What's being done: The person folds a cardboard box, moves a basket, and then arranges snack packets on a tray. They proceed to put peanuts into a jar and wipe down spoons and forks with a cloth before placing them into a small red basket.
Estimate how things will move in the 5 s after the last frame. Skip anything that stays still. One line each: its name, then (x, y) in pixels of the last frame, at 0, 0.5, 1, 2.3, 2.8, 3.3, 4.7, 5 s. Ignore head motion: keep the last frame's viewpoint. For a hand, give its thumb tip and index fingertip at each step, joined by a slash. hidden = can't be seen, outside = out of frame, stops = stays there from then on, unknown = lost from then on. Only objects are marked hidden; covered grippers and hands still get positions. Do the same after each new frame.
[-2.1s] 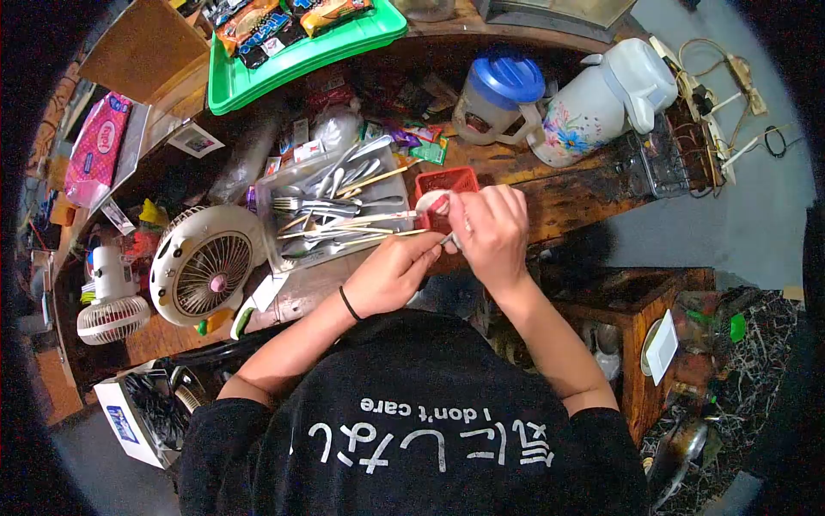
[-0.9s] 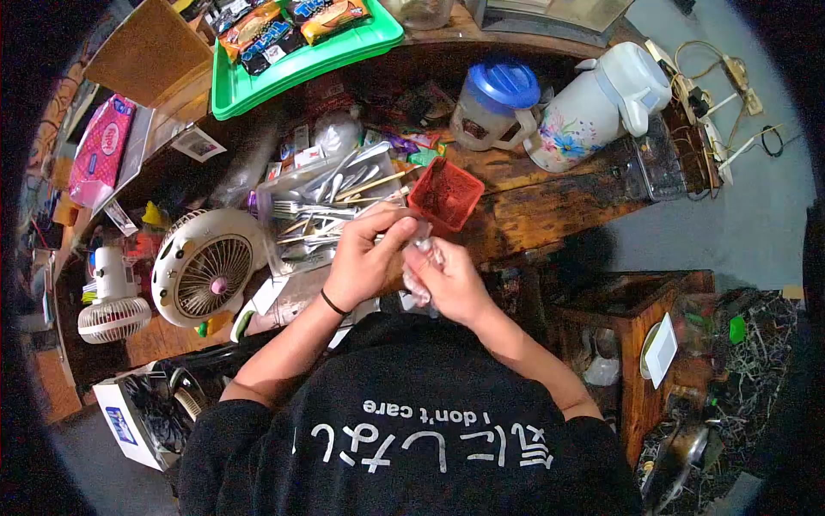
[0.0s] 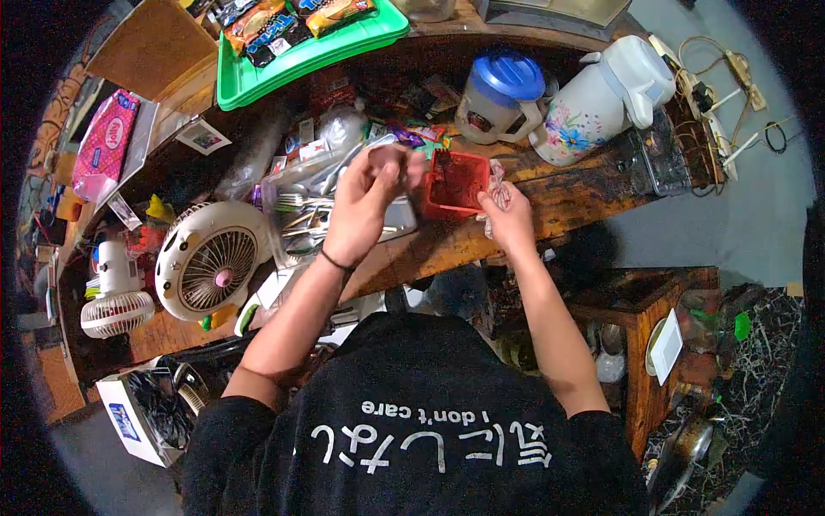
red and white striped cloth: (496, 193) (493, 207) (505, 220) (418, 258) (441, 261) (438, 215) (479, 239) (454, 265)
metal spoon: (410, 157) (475, 193) (468, 207) stops
metal spoon: hidden hidden hidden (376, 193) (440, 233) (438, 258) (469, 226) (448, 226)
left hand: (396, 165)/(404, 152) (471, 203)/(482, 181) (459, 217)/(471, 176) (334, 195)/(338, 187) (419, 268)/(429, 296) (437, 257)/(437, 285) (442, 254)/(439, 258) (443, 207)/(445, 203)
right hand: (484, 192)/(492, 195) (484, 195)/(485, 200) (520, 192)/(499, 197) (440, 221)/(412, 226) (435, 236)/(442, 241) (447, 224)/(453, 221) (479, 215)/(466, 219) (443, 236)/(434, 250)

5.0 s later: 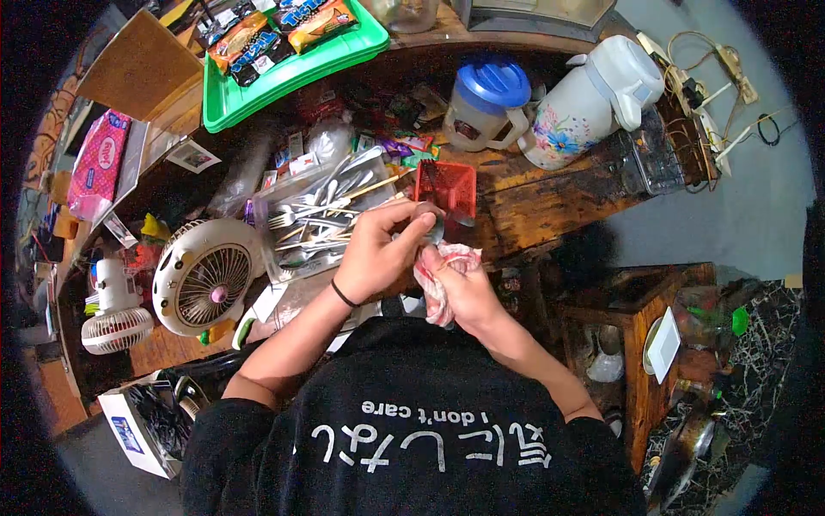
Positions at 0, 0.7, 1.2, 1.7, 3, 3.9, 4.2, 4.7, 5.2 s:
red and white striped cloth: (441, 277) (471, 289) (475, 287) (462, 288) (412, 273) (421, 241) (476, 208) (457, 216) (442, 254)
metal spoon: (434, 239) (446, 167) (462, 209) (458, 217) stops
metal fork: hidden hidden hidden hidden (284, 199) (454, 233) (451, 257) (449, 260) (429, 228)
left hand: (428, 221)/(431, 217) (445, 145)/(453, 131) (453, 209)/(471, 187) (358, 194)/(361, 178) (279, 189)/(272, 186) (426, 262)/(428, 268) (429, 274)/(426, 286) (442, 265)/(442, 289) (418, 233)/(423, 204)
right hand: (429, 250)/(422, 263) (459, 278)/(454, 280) (469, 275)/(463, 278) (462, 272)/(451, 273) (419, 267)/(407, 253) (434, 259)/(429, 243) (479, 208)/(484, 197) (501, 213)/(459, 201) (440, 239)/(428, 247)

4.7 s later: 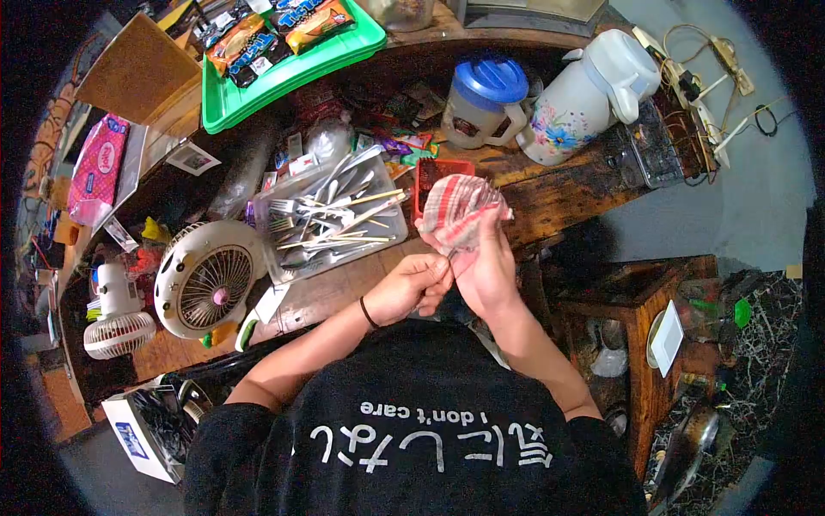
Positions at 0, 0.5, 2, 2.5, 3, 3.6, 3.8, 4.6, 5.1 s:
red and white striped cloth: (458, 212) (444, 250) (456, 279) (444, 276) (420, 279) (423, 255) (452, 234) (495, 215) (504, 217)
metal fork: (451, 255) (430, 224) (464, 196) hidden hidden hidden hidden hidden hidden
metal fork: hidden hidden hidden hidden (321, 210) (409, 227) (448, 227) (480, 240) (461, 245)
left hand: (444, 261)/(445, 285) (420, 229)/(423, 200) (460, 201)/(476, 185) (394, 189)/(394, 172) (322, 214)/(326, 204) (374, 229)/(367, 224) (427, 264)/(420, 271) (459, 280)/(443, 281) (446, 245)/(453, 267)
right hand: (501, 207)/(459, 197) (441, 235)/(430, 243) (453, 280)/(449, 287) (444, 277)/(436, 283) (420, 275)/(411, 282) (443, 241)/(427, 223) (457, 225)/(449, 216) (509, 200)/(501, 192) (509, 204)/(503, 196)

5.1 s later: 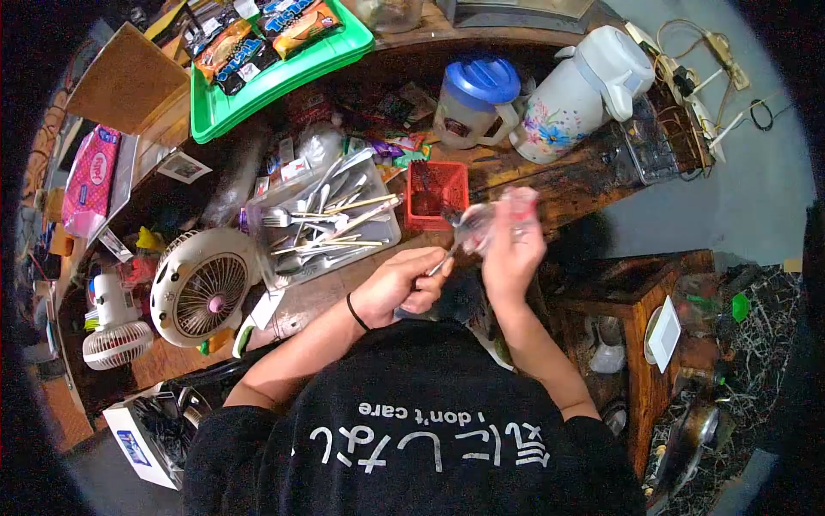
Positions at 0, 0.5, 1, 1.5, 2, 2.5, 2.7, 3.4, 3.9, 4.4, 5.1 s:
red and white striped cloth: (496, 219) (471, 237) (490, 229) (491, 230) (443, 282) (485, 281) (463, 293) (469, 285) (465, 287) (449, 283) (432, 283)
metal fork: (454, 249) (460, 262) (457, 230) (482, 262) (421, 252) (444, 243) (418, 241) (454, 177) (468, 206) (460, 206) hidden
left hand: (438, 249)/(446, 271) (459, 267)/(451, 296) (452, 248)/(464, 265) (439, 239)/(440, 233) (415, 213)/(414, 214) (413, 246)/(423, 227) (411, 244)/(421, 231) (450, 188)/(454, 178) (470, 222)/(464, 205) (327, 217)/(327, 207) (310, 227)/(317, 213)
right hand: (502, 206)/(495, 198) (464, 244)/(476, 237) (527, 203)/(497, 198) (476, 225)/(468, 225) (429, 287)/(421, 283) (478, 276)/(478, 299) (475, 281)/(477, 311) (465, 268)/(465, 290) (462, 269)/(462, 292) (465, 263)/(434, 268) (441, 271)/(417, 268)

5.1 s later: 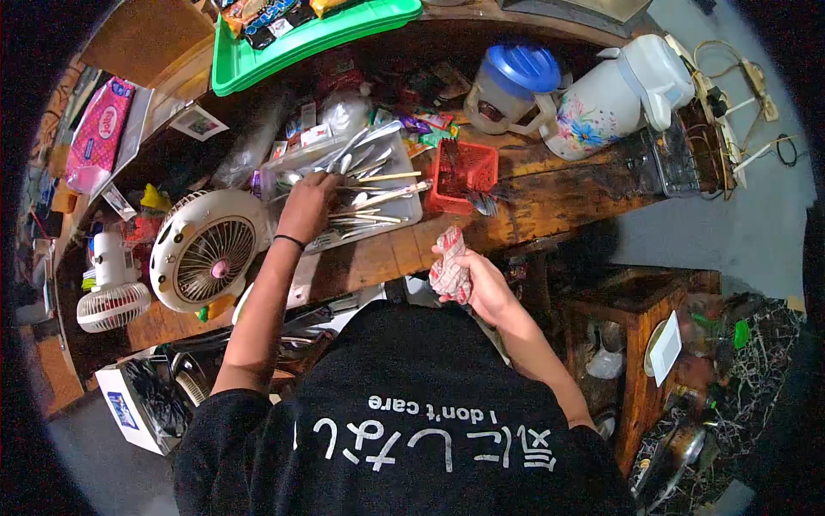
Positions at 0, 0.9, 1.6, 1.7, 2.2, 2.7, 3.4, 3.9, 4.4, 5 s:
red and white striped cloth: (450, 267) (481, 228) (577, 209) (588, 204) (523, 231) (508, 234) (471, 264) (476, 278) (478, 279) (457, 270)
metal fork: (333, 187) (482, 218) (501, 249) (500, 243) (494, 252) (501, 236) (458, 217) (485, 165) (489, 189) (489, 189)
left hand: (327, 196)/(336, 182) (457, 255)/(450, 248) (477, 275)/(466, 286) (475, 273)/(472, 287) (473, 264)/(474, 272) (481, 264)/(492, 269) (454, 171)/(448, 184) (489, 160)/(494, 147) (482, 204)/(476, 171) (336, 175)/(336, 160)
right hand: (461, 256)/(435, 250) (484, 222)/(476, 202) (584, 198)/(581, 183) (597, 194)/(595, 179) (531, 220)/(534, 213) (509, 231)/(499, 206) (462, 263)/(450, 252) (468, 279)/(461, 274) (472, 281)/(465, 273) (450, 272)/(445, 264)

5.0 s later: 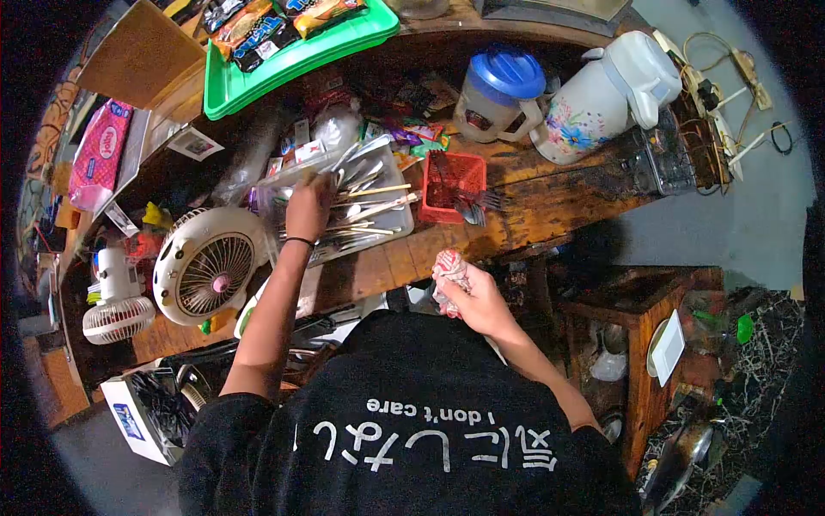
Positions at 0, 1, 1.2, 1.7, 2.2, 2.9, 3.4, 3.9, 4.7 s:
red and white striped cloth: (449, 279) (447, 271) (464, 240) (513, 234) (510, 228) (496, 242) (459, 276) (454, 299) (475, 284)
metal fork: (333, 174) (320, 149) (453, 236) (464, 230) (480, 262) (493, 239) (462, 238) (434, 206) (484, 192)
left hand: (329, 190)/(329, 175) (265, 135)/(266, 125) (387, 211)/(384, 208) (448, 255)/(459, 267) (452, 276)/(451, 285) (470, 283)/(473, 289) (457, 212)/(454, 210) (401, 138)/(401, 141) (483, 188)/(489, 174)
right hand: (442, 281)/(437, 274) (441, 271)/(435, 258) (464, 237)/(458, 212) (513, 224)/(505, 217) (520, 223)/(526, 223) (498, 223)/(483, 217) (450, 260)/(444, 264) (444, 289)/(433, 283) (469, 272)/(461, 264)

